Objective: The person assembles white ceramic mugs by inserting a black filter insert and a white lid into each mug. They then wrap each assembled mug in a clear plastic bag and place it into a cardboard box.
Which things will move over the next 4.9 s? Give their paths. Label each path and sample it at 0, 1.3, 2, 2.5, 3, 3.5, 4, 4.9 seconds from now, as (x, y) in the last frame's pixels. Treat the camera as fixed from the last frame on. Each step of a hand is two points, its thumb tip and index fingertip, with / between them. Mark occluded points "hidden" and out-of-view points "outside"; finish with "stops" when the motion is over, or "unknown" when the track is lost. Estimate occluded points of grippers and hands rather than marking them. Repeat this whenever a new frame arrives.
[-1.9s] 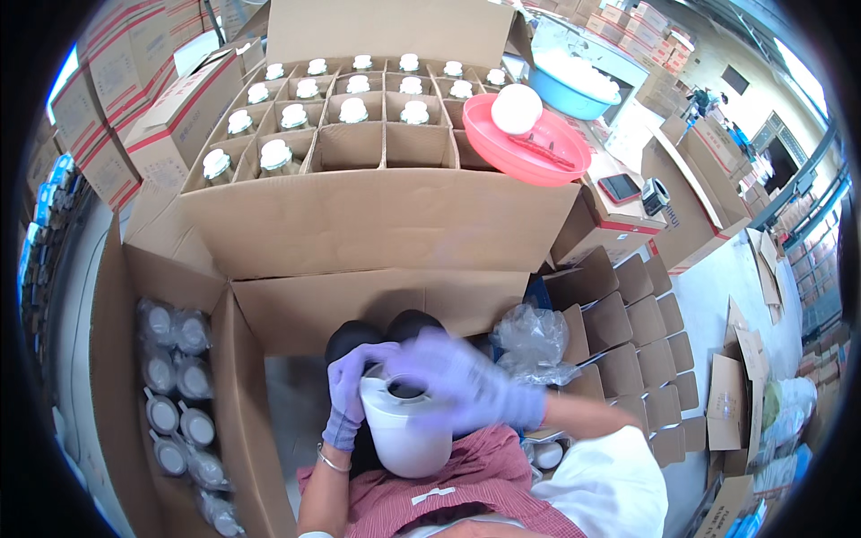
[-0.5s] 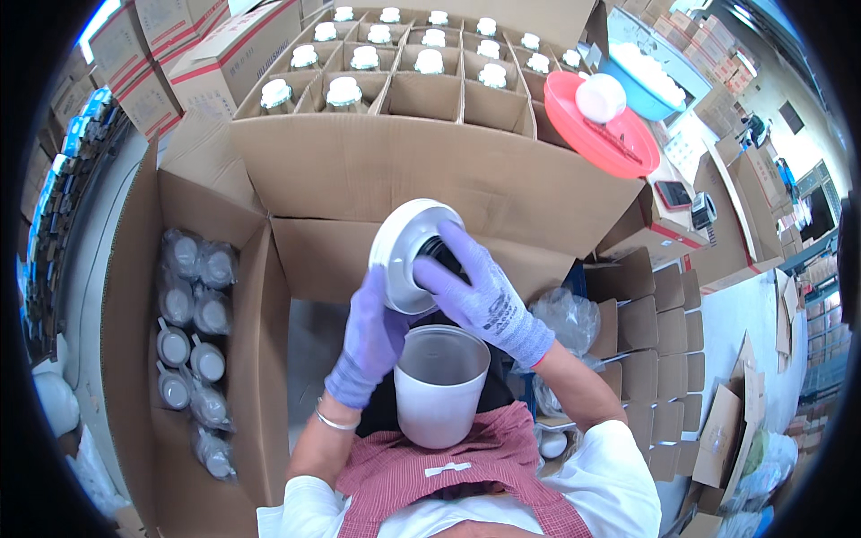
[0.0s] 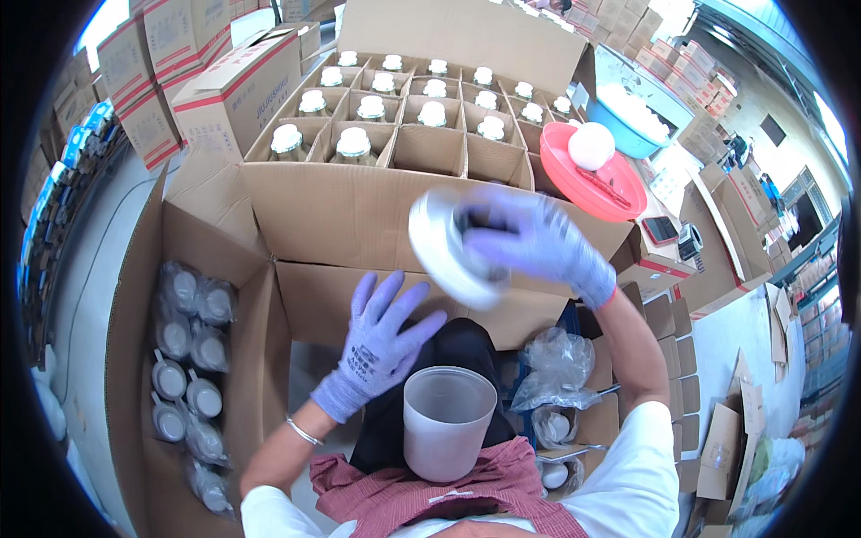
white jug body with handle: (447, 424) (447, 424) (392, 425) (422, 390) (441, 436) (465, 427) stops
white base cap with black center: (457, 249) (462, 154) (462, 154) (462, 154) (462, 154) (425, 261) (443, 285) (471, 312)
silver glass flask liner: (491, 130) (449, 285) (452, 406) (477, 365) (453, 416) (459, 412) stops
left hand: (417, 338)/(442, 313) (395, 265)/(386, 225) (369, 449)/(357, 407) (397, 399)/(379, 362) (446, 421)/(452, 399) (417, 294)/(430, 245) (404, 309)/(432, 274) (427, 284)/(485, 286)
right hand: (474, 236)/(461, 209) (491, 345)/(511, 306) (466, 450)/(469, 380) (467, 403)/(498, 326) (485, 220)/(484, 185) (446, 278)/(452, 237) (471, 319)/(485, 257) (479, 341)/(468, 295)

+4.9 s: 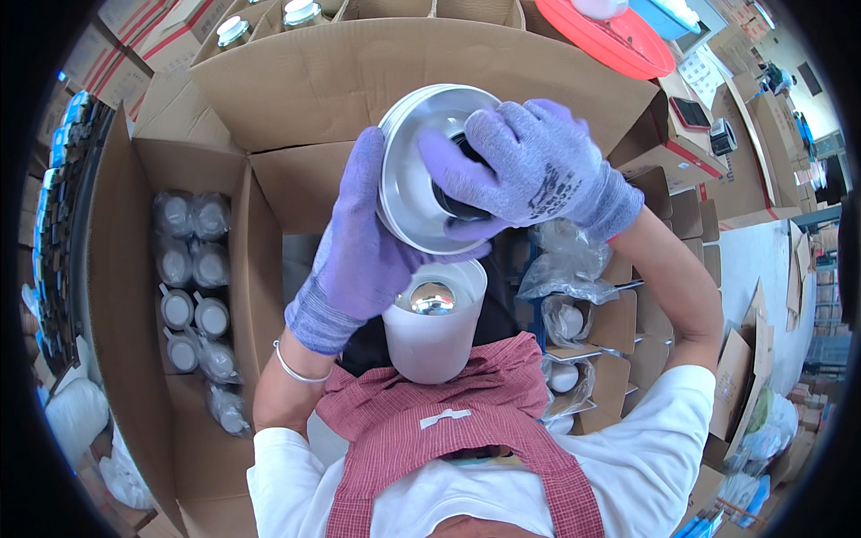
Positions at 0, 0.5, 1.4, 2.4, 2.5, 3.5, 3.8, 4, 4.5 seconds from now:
white jug body with handle: (433, 323) (433, 323) (464, 344) (471, 304) (492, 259) (397, 143) (345, 167) (364, 161) (349, 170)
white base cap with black center: (441, 169) (489, 230) (511, 320) (523, 267) (538, 243) hidden hidden hidden hidden
white cup-shaped lid: (599, 7) (599, 7) (599, 7) (599, 7) (599, 7) outside (504, 218) (434, 234) (432, 221)
left hand: (365, 132)/(453, 132) (453, 300)/(504, 274) (424, 280)/(436, 267) (415, 245)/(430, 238) (427, 251)/(441, 228) (354, 206)/(371, 170) (318, 224)/(356, 190) (335, 222)/(367, 190) (344, 221)/(365, 186)
right hand: (451, 205)/(423, 141) (488, 212)/(448, 173) (506, 335)/(523, 293) (538, 232)/(518, 188) (523, 217)/(514, 182) outside (550, 231)/(549, 96) (463, 279)/(479, 176) (465, 271)/(480, 204)

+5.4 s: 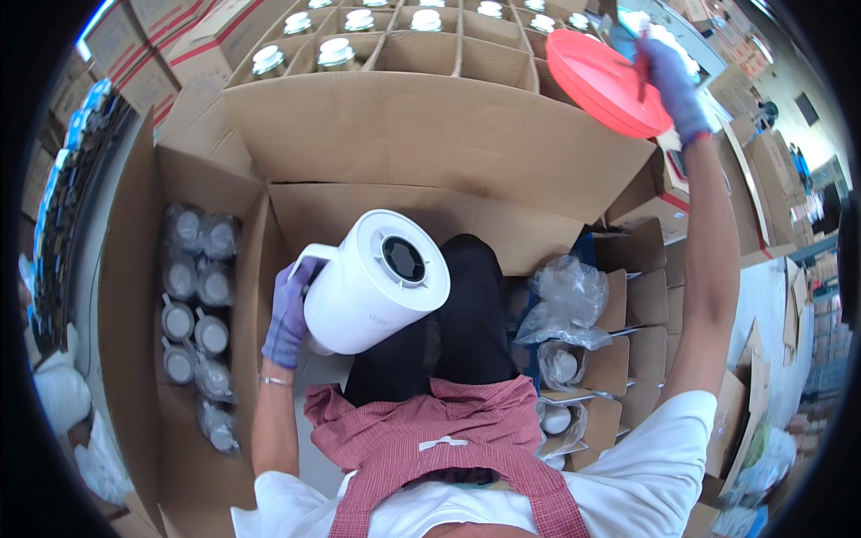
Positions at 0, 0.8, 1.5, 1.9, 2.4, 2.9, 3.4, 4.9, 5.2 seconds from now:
white jug body with handle: (366, 289) (376, 304) (450, 338) (439, 346) (439, 346) (439, 346) (439, 346) (723, 412) (688, 422)
white base cap with black center: (402, 258) (422, 290) (458, 289) (445, 301) (445, 301) (445, 301) (445, 301) hidden hidden
white cup-shaped lid: (318, 343) (379, 381) (433, 409) (427, 408) (427, 408) hidden hidden hidden hidden
red-handled tool: (642, 70) (466, 311) (662, 72) (645, 75) (624, 80) (604, 85) stops
clear plastic bag: (213, 378) (213, 378) (213, 378) (209, 383) (227, 318) (387, 138) (420, 223) (714, 416) (683, 425)
left hand: (310, 261)/(329, 267) (354, 257)/(368, 270) (411, 371)/(405, 337) (217, 366)/(207, 373) (252, 305)/(262, 310) (366, 273)/(367, 192) (361, 234)/(371, 274) (534, 366)/(545, 357) (520, 302)/(526, 294)
right hand: (634, 45)/(628, 54) (466, 301)/(444, 294) (646, 78)/(645, 58) (640, 61)/(636, 35) (365, 262)/(346, 223) (462, 110)/(443, 122) (495, 233)/(491, 202) (714, 453)/(717, 448) (703, 418)/(702, 418)

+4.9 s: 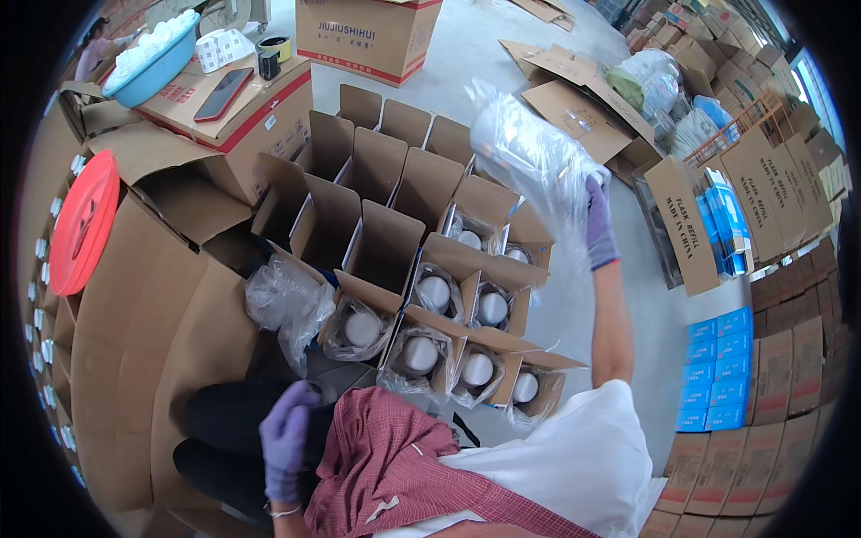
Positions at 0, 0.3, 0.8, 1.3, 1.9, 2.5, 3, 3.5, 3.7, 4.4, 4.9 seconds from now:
white jug body with handle: (531, 151) (528, 187) hidden hidden hidden hidden hidden hidden hidden hidden hidden
clear plastic bag: (535, 159) (530, 189) hidden hidden hidden hidden hidden hidden hidden hidden hidden
white jug body with handle: outside outside outside outside outside (155, 527) (176, 455) (238, 504) (228, 507) (225, 518) (231, 530)
white cup-shaped lid: outside outside outside outside outside (183, 505) (187, 448) (74, 235) stops
white base cap with black center: hidden hidden hidden hidden hidden hidden hidden (209, 484) (198, 487) (202, 493) (149, 464)
left hand: (302, 408)/(305, 385) (228, 406)/(237, 381) (231, 512)/(220, 495) outside outside (197, 526)/(154, 526) (132, 440)/(150, 438) (216, 499)/(214, 475) (218, 513)/(224, 497) (227, 516)/(193, 489) (186, 481)/(152, 466)
right hand: (583, 178)/(581, 168) (537, 164)/(539, 162) (489, 157)/(485, 157) (299, 243)/(272, 227) (214, 452)/(186, 461) (226, 484)/(169, 471) (227, 445)/(167, 451) (152, 417)/(122, 408) (241, 463)/(227, 460) (227, 451)/(207, 435) (165, 450)/(141, 427)

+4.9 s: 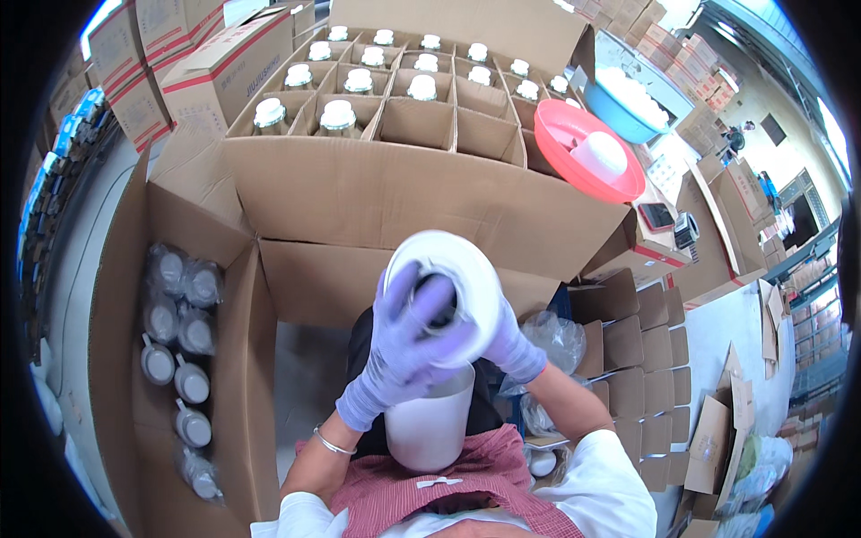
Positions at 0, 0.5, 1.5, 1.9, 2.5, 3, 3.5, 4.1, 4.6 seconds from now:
white jug body with handle: (428, 424) (422, 411) (442, 421) (417, 432) (375, 409) (379, 363) (424, 420) (446, 425) (446, 425)
white base cap with black center: (440, 296) (485, 138) (485, 138) (485, 138) (485, 138) (485, 138) (488, 136) (457, 293) (452, 320)
silver glass flask liner: (422, 89) (422, 89) (409, 248) (344, 381) (391, 378) (464, 376) (430, 396) (438, 407) (438, 407)
left hand: (452, 353)/(464, 312) (457, 358)/(470, 328) (332, 236)/(386, 212) (344, 411)/(309, 348) (361, 426)/(351, 381) (330, 360)/(330, 327) (433, 410)/(421, 389) (454, 330)/(457, 271) (458, 381)/(473, 330)
right hand: (442, 305)/(442, 263) (436, 91)/(445, 77) (443, 340)/(443, 318) (480, 456)/(478, 424) (408, 430)/(400, 347) (452, 410)/(477, 341) (485, 136)/(477, 106) (462, 293)/(447, 269) (463, 322)/(442, 318)

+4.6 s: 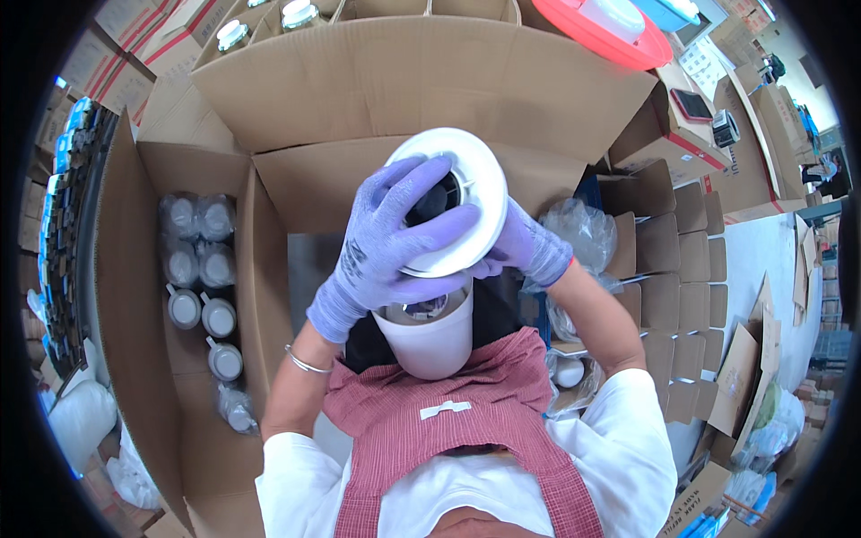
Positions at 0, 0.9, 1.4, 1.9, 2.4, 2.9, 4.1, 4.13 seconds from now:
white jug body with handle: (426, 334) (454, 338) (506, 327) (526, 276) (521, 260) (502, 218) (368, 154) (360, 148)
white cup-shaped lid: (612, 16) (612, 16) (612, 16) (612, 16) (612, 16) (612, 16) (470, 212) (463, 217)
white base cap with black center: (444, 202) (485, 320) (548, 304) (548, 253) (543, 231) (532, 186) hidden hidden
left hand: (451, 273)/(461, 208) (399, 290)/(408, 261) (435, 317)/(455, 305) (432, 239)/(452, 225) (413, 209)/(430, 201) (385, 189)/(401, 175) (433, 235)/(392, 190) (419, 231)/(393, 190)
right hand: (453, 201)/(433, 201) (483, 321)/(479, 274) (531, 273)/(509, 251) (549, 220)/(537, 183) (556, 215)/(539, 163) (516, 209)/(502, 142) (448, 269)/(488, 178) (446, 269)/(486, 181)

